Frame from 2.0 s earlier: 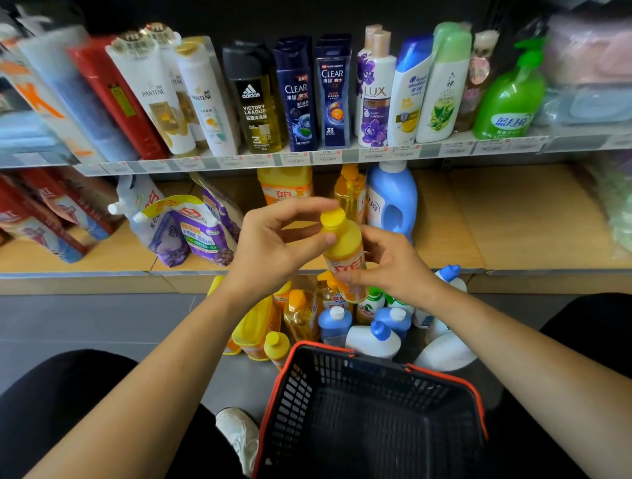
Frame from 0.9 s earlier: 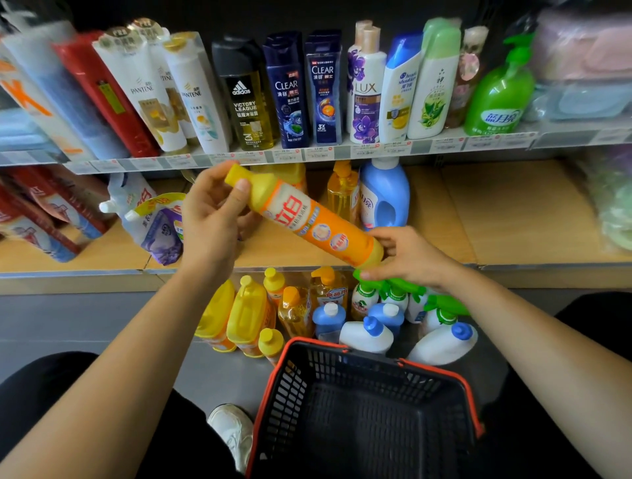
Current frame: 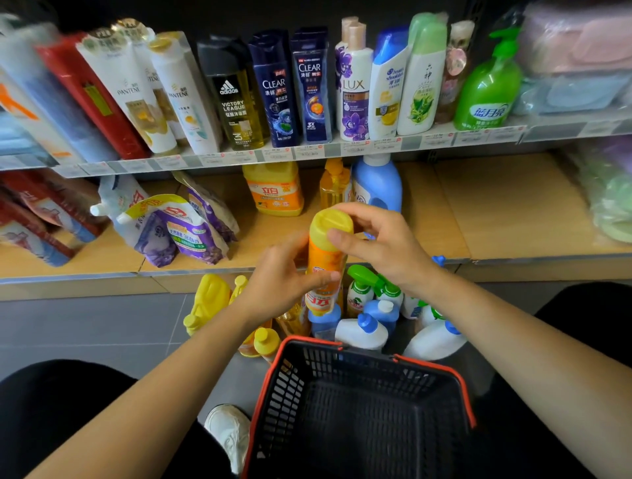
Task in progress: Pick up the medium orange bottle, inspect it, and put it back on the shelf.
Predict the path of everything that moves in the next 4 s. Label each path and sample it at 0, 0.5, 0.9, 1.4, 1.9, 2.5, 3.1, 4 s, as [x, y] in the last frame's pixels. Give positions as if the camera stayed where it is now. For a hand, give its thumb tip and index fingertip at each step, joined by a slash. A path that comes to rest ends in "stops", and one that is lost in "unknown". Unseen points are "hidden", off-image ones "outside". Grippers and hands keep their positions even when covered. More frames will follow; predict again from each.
slim orange dish soap bottle with yellow cap: [326, 259] [319, 246] [306, 233] [273, 224] [263, 241] [256, 221] [241, 198] [237, 194]
yellow detergent jug with orange label: [274, 188] [274, 188] [274, 188] [274, 188] [274, 188] [274, 188] [277, 186] [295, 222]
left hand: [340, 274]/[332, 238] [330, 268]/[316, 221] [320, 255]/[304, 211] [263, 217]/[239, 197] [233, 230]/[236, 233] [266, 243]/[249, 224] [252, 215]/[234, 214] [260, 208]/[248, 185]
right hand: [327, 232]/[322, 216] [338, 229]/[327, 210] [329, 239]/[320, 220] [323, 289]/[322, 253] [289, 260]/[298, 232] [244, 214]/[252, 199] [275, 196]/[301, 172] [296, 236]/[307, 209]

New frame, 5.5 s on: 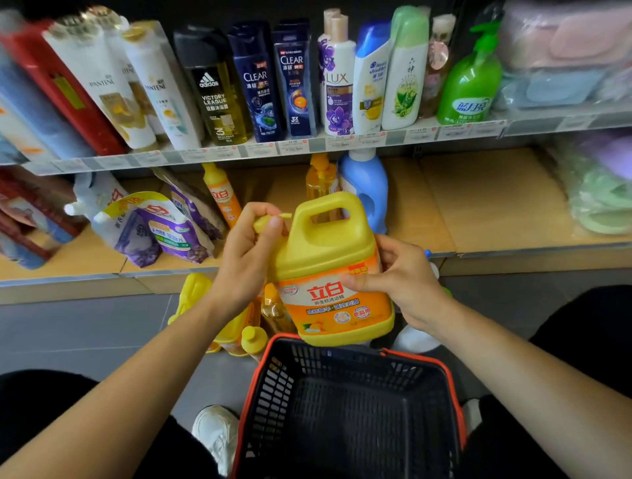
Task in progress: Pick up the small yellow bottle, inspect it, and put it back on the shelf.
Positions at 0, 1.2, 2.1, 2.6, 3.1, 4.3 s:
yellow detergent jug with orange label: [328, 272] [344, 235] [300, 240] [299, 255] [310, 274] [302, 275]
left hand: [277, 218]/[285, 221] [313, 278]/[308, 245] [297, 256]/[279, 201] [307, 268]/[284, 218] [324, 303]/[307, 236] [306, 287]/[283, 225]
right hand: [347, 282]/[347, 241] [375, 217]/[365, 217] [371, 222]/[343, 235] [337, 259]/[338, 210] [317, 290]/[309, 246] [352, 265]/[356, 242]

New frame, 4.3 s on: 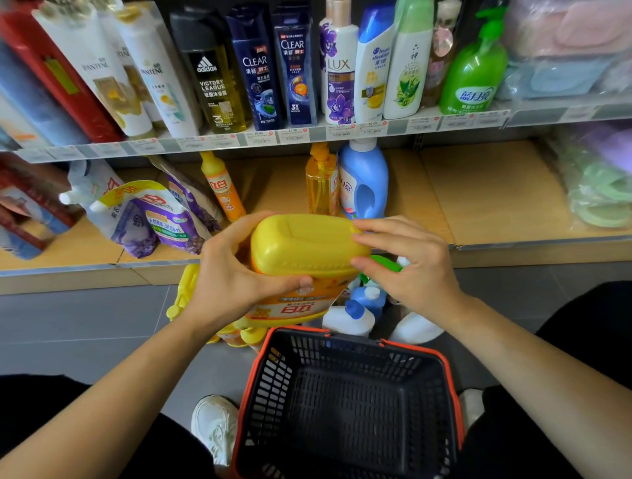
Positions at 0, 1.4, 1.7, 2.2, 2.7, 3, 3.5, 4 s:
yellow detergent jug with orange label: [303, 265] [309, 271] [293, 257] [288, 225] [263, 204] [264, 206] [263, 201] [255, 179]
yellow detergent jug with orange label: [233, 334] [233, 334] [233, 334] [233, 334] [230, 306] [230, 304] [215, 296] [182, 238]
left hand: [308, 276]/[284, 214] [281, 301]/[268, 233] [261, 288]/[242, 224] [256, 262]/[237, 229] [230, 293]/[218, 279] [226, 288]/[213, 295] [211, 268]/[211, 284] [176, 209]/[176, 218]
right hand: [353, 255]/[357, 232] [351, 302]/[340, 237] [368, 253]/[359, 238] [285, 186]/[291, 180] [244, 183]/[247, 178] [239, 194]/[235, 173] [274, 203]/[269, 163] [234, 226]/[235, 181]

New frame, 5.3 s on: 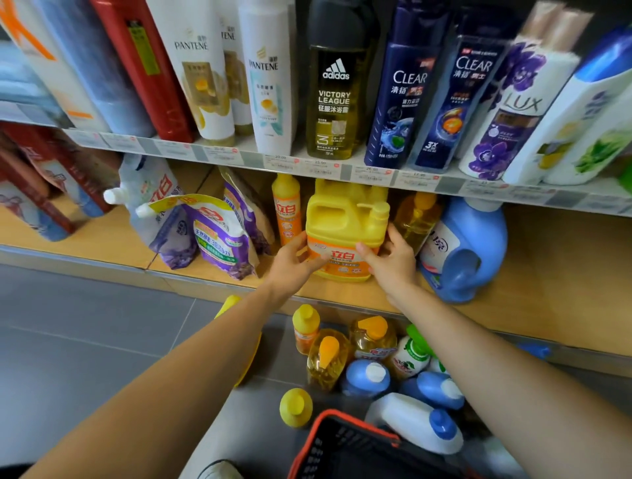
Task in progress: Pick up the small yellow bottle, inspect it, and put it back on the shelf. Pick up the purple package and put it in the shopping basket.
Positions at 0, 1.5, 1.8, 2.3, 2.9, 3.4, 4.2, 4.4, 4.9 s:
yellow detergent jug with orange label: [345, 237] [461, 338] stops
purple and white spouted refill pouch with yellow top: hidden [291, 277] [367, 320] [425, 346] [422, 412] [501, 471] outside [497, 478] [531, 421]
left hand: [327, 256]/[320, 235] [263, 173]/[273, 184] [294, 265]/[279, 205] [358, 303]/[368, 289] [473, 374]/[430, 365] [503, 454]/[497, 372] [523, 438]/[488, 394] [504, 428]/[513, 397] [440, 426]/[442, 383]
right hand: [355, 245]/[374, 220] [319, 233]/[318, 245] [432, 284]/[420, 299] [523, 337]/[499, 335] [505, 392]/[499, 340] [541, 422]/[557, 450] [539, 435]/[502, 412] [537, 431]/[503, 411] outside

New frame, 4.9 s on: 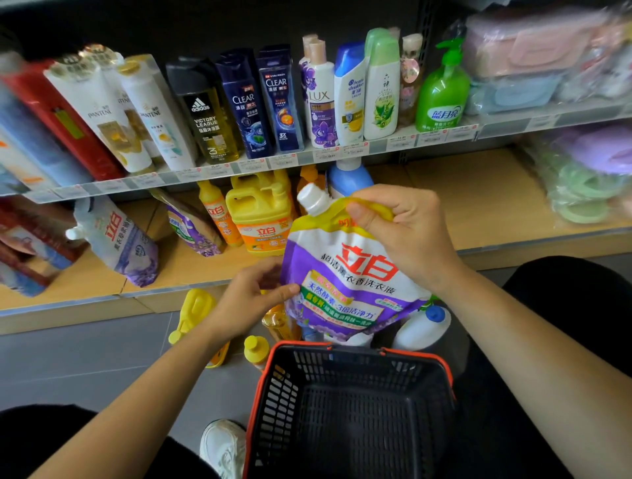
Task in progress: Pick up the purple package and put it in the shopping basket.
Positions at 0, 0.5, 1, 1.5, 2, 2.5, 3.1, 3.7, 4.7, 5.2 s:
purple and white spouted refill pouch with yellow top: [351, 272] [358, 259] [300, 243] [292, 282] [297, 292] [310, 279] [318, 256] [309, 250] [265, 308] [285, 271]
left hand: [296, 287]/[301, 269] [289, 282]/[290, 291] [224, 220]/[219, 228] [281, 232]/[280, 232] [291, 249]/[296, 241] [282, 297]/[289, 275] [275, 298]/[275, 273] [244, 266]/[230, 254] [249, 265]/[252, 261] [235, 307]/[239, 286]
right hand: [349, 205]/[340, 205] [372, 189]/[366, 187] [381, 214]/[386, 227] [303, 247]/[295, 243] [320, 230]/[307, 231] [334, 221]/[322, 225] [351, 202]/[338, 206] [350, 198]/[338, 197] [277, 244]/[271, 248] [309, 199]/[296, 204]

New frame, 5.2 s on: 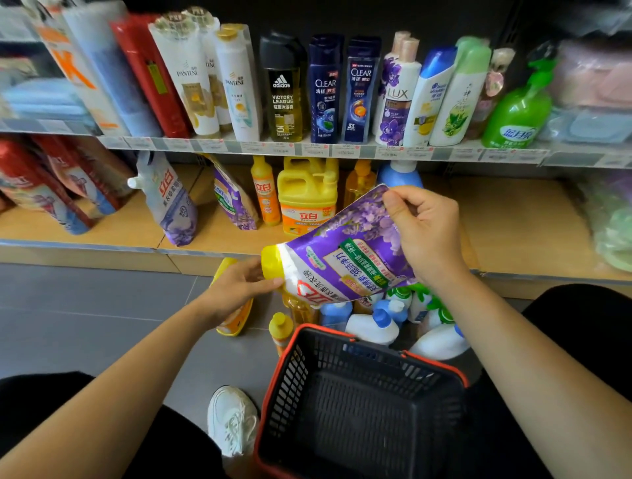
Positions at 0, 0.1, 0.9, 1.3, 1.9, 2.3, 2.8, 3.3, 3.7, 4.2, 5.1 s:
purple and white spouted refill pouch with yellow top: [344, 255] [341, 248] [229, 200] [198, 209] [186, 216] [187, 209] [209, 208] stops
purple and white spouted refill pouch with yellow top: [232, 195] [232, 195] [232, 195] [232, 195] [230, 193] [255, 205] [293, 209] [342, 236] [336, 264] [380, 303] [375, 303]
left hand: [282, 281]/[285, 262] [275, 266]/[282, 260] [187, 163]/[190, 164] [175, 185]/[180, 188] [153, 190]/[155, 192] [173, 177]/[172, 179] [226, 187]/[216, 158] [280, 216]/[283, 203] [332, 219]/[326, 228] [342, 238]/[350, 225] [359, 243]/[364, 232]
right hand: [386, 191]/[376, 193] [393, 184]/[382, 188] [291, 214]/[289, 213] [245, 202]/[247, 202] [238, 187]/[245, 195] [253, 182]/[267, 191] [299, 176]/[317, 196] [382, 189]/[377, 202] [410, 218]/[415, 186] [366, 245]/[364, 254] [369, 251]/[363, 253]

